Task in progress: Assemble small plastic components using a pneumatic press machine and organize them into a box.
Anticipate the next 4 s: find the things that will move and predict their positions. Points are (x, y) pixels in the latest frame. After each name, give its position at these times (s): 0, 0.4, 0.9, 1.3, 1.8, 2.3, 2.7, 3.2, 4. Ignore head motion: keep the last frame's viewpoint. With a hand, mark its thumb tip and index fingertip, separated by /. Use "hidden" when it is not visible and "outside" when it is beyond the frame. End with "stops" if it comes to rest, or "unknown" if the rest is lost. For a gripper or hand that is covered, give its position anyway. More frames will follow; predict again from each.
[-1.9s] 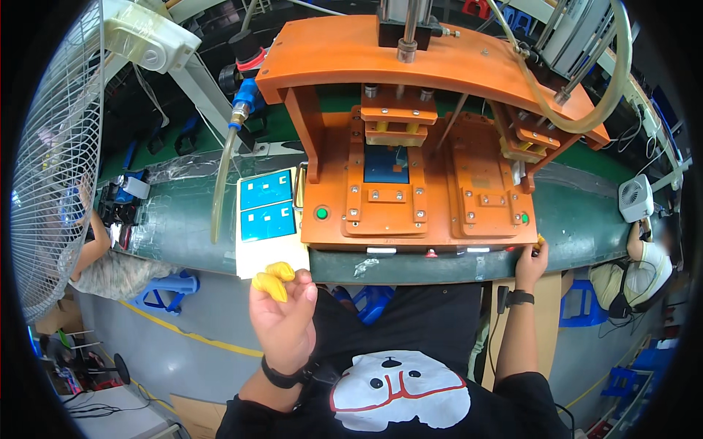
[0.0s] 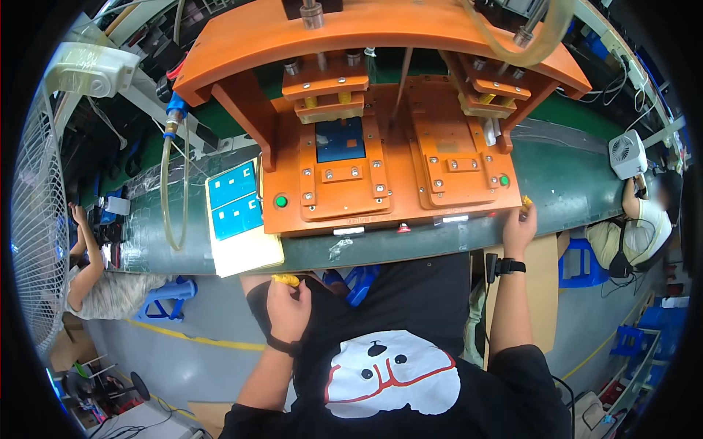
stack of flattened brown cardboard: (470, 296) (470, 296) (470, 296) (470, 296) (470, 296) (468, 288) (475, 288) (478, 293) (459, 284)
left hand: (304, 286)/(294, 286) (309, 279)/(300, 284) (316, 281)/(305, 276) (286, 246)/(271, 227) (259, 197)/(250, 183) (258, 195)/(251, 183) stops
right hand: (517, 205)/(522, 200) (516, 204)/(521, 200) (513, 208)/(520, 204) (515, 210)/(520, 206) (493, 272)/(498, 270) (455, 324)/(467, 311) (473, 322)/(483, 313) (503, 289)/(515, 284) (461, 318)/(470, 306)

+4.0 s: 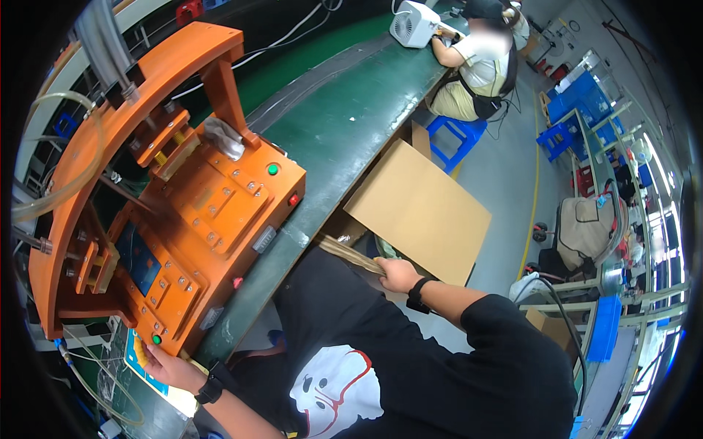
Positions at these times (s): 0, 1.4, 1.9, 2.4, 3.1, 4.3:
stack of flattened brown cardboard: (351, 258) (323, 241) (323, 234) (319, 242) (328, 249) (341, 236)
left hand: (147, 346)/(140, 340) (138, 353)/(129, 345) (137, 348)/(128, 339) (136, 353)/(127, 346) (141, 353)/(132, 345) (143, 351)/(135, 344)
right hand: (381, 278)/(378, 263) (325, 221)/(326, 220) (338, 213)/(334, 197) (308, 221)/(305, 217) (324, 230)/(320, 223) (351, 222)/(366, 207)

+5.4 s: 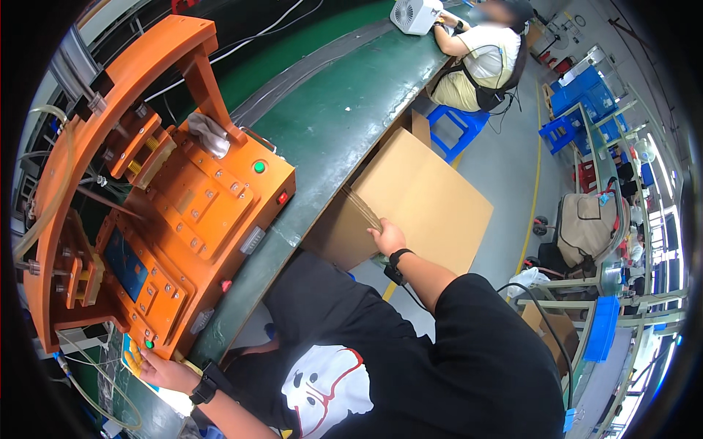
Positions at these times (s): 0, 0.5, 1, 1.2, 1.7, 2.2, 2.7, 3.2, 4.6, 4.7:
left hand: (142, 352)/(134, 351) (144, 354)/(143, 351) (142, 357)/(143, 354) (142, 351)/(144, 348) (142, 352)/(145, 350) (136, 353)/(131, 349) (140, 352)/(132, 347) (155, 347)/(141, 337) (231, 390)/(223, 365) (237, 392)/(225, 371)
right hand: (369, 230)/(382, 229) (381, 203)/(392, 201) (425, 253)/(416, 258) (424, 259)/(415, 264) (418, 259)/(415, 261) (420, 254)/(415, 256) (435, 232)/(430, 238) (322, 128)/(314, 133) (253, 389)/(223, 394) (240, 404)/(216, 396)

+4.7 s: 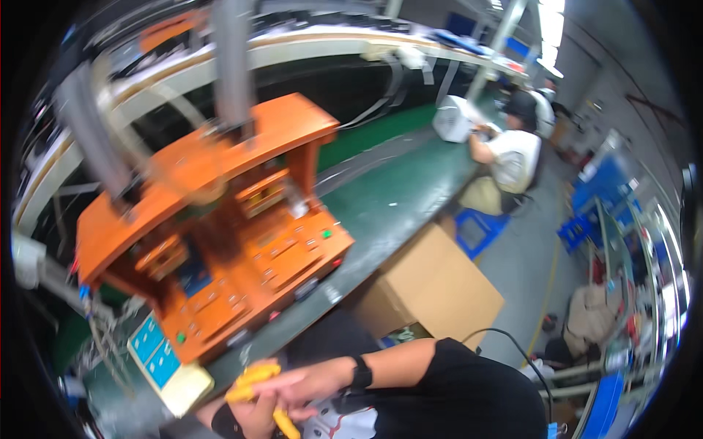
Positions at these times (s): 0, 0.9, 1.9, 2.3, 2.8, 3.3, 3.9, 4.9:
left hand: (272, 390)/(265, 372) (249, 399)/(246, 365) (268, 388)/(260, 367) (297, 389)/(286, 374) (287, 390)/(274, 376) (310, 394)/(294, 374) (282, 378)/(275, 376) (263, 385)/(253, 367)
right hand: (277, 397)/(240, 394) (291, 369)/(253, 405) (281, 401)/(260, 409) (308, 415)/(300, 396) (306, 415)/(287, 393) (314, 410)/(310, 391) (297, 392)/(289, 372) (299, 405)/(257, 375)

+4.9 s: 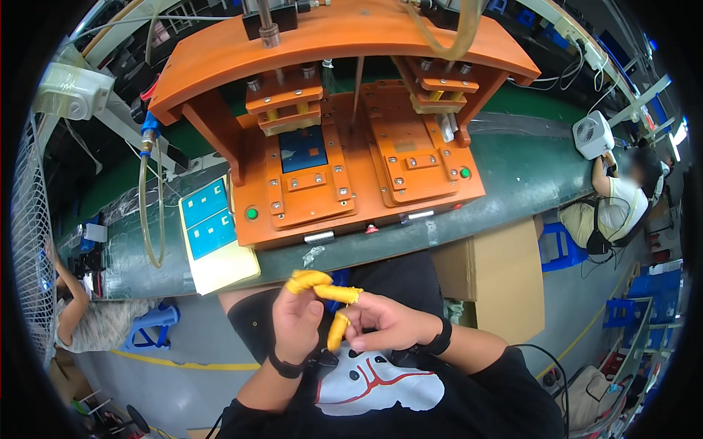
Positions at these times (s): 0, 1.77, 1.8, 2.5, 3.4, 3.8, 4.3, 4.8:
left hand: (320, 305)/(315, 279) (336, 306)/(318, 277) (341, 309)/(322, 276) (337, 306)/(325, 281) (321, 297)/(321, 282) (334, 308)/(326, 285) (311, 300)/(313, 285) (344, 278)/(349, 266)
right hand: (353, 345)/(320, 291) (404, 272)/(331, 282) (406, 270)/(329, 288) (384, 286)/(317, 300) (367, 287)/(314, 298) (366, 290)/(317, 302) (330, 317)/(307, 311) (348, 332)/(344, 298)

